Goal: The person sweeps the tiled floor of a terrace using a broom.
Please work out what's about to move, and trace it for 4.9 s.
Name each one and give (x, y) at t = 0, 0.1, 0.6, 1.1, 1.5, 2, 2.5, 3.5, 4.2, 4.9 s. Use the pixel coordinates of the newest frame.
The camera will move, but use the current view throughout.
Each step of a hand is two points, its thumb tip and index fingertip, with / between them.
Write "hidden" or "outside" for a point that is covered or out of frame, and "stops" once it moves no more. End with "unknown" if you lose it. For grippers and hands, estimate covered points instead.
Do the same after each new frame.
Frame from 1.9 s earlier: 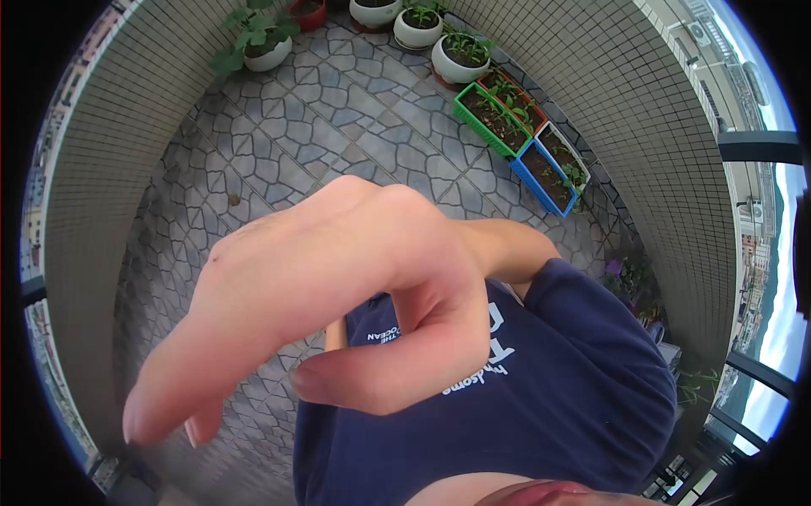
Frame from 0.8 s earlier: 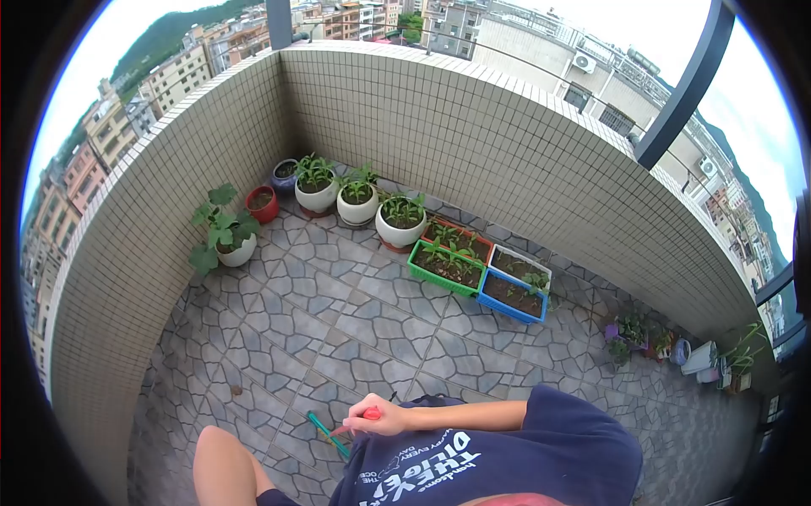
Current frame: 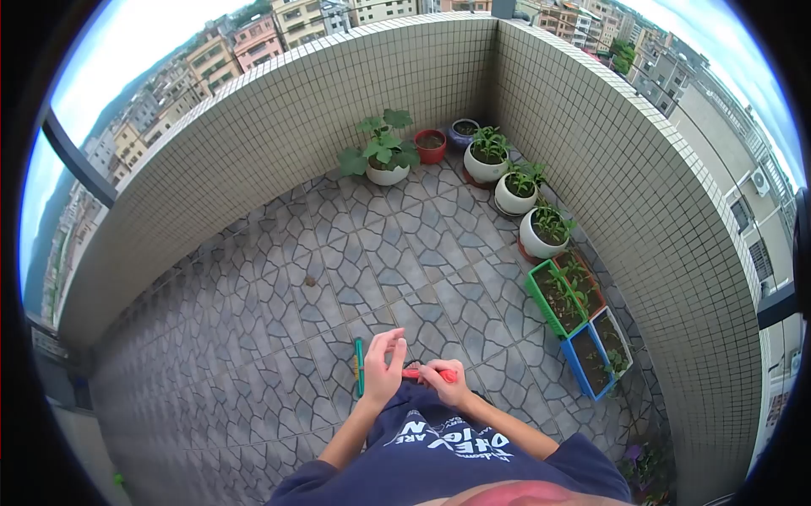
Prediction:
broom with red handle and green head: (408, 373) (397, 372) (353, 373) (344, 334) (363, 242) (427, 138) (443, 97) (452, 109) (410, 128) (387, 134)
left hand: (398, 344)/(400, 333) (395, 376)/(392, 365) (372, 391)/(355, 370) (362, 351)/(358, 348) (368, 280)/(364, 287) (425, 177)/(423, 180) (447, 127)/(448, 125) (453, 135)/(451, 136) (423, 155)/(416, 154) (400, 160)/(392, 159)
right hand: (422, 369)/(419, 379) (420, 370)/(418, 380) (341, 401)/(347, 399) (323, 327)/(304, 316) (358, 201)/(346, 192) (427, 95)/(424, 84) (427, 67)/(429, 66) (454, 82)/(455, 83) (401, 105)/(402, 110) (370, 111)/(375, 113)

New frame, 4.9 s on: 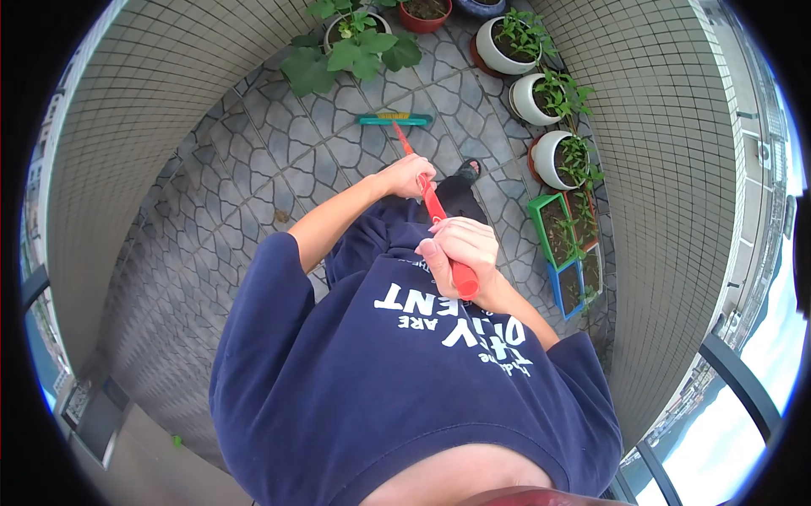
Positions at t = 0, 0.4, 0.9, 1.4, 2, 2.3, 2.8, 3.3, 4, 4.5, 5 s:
broom with red handle and green head: (426, 187) (445, 181) (436, 232) (351, 291) (274, 373) (299, 347) (275, 357) (245, 397) (213, 342) (175, 370) (163, 368)
left hand: (434, 187)/(417, 181) (453, 181)/(454, 166) (451, 211)/(448, 214) (379, 268)/(364, 274) (295, 335)/(290, 346) (327, 311)/(319, 316) (301, 332)/(295, 337) (262, 364)/(262, 376) (239, 320)/(231, 325) (199, 355)/(193, 356) (190, 356)/(187, 350)
right hand: (418, 249)/(432, 252) (435, 254)/(437, 260) (397, 314)/(403, 297) (324, 351)/(341, 353) (276, 437)/(284, 434) (287, 407)/(301, 406) (283, 410)/(287, 407) (261, 453)/(258, 448) (202, 382)/(206, 385) (165, 402)/(168, 406) (163, 425)/(165, 423)

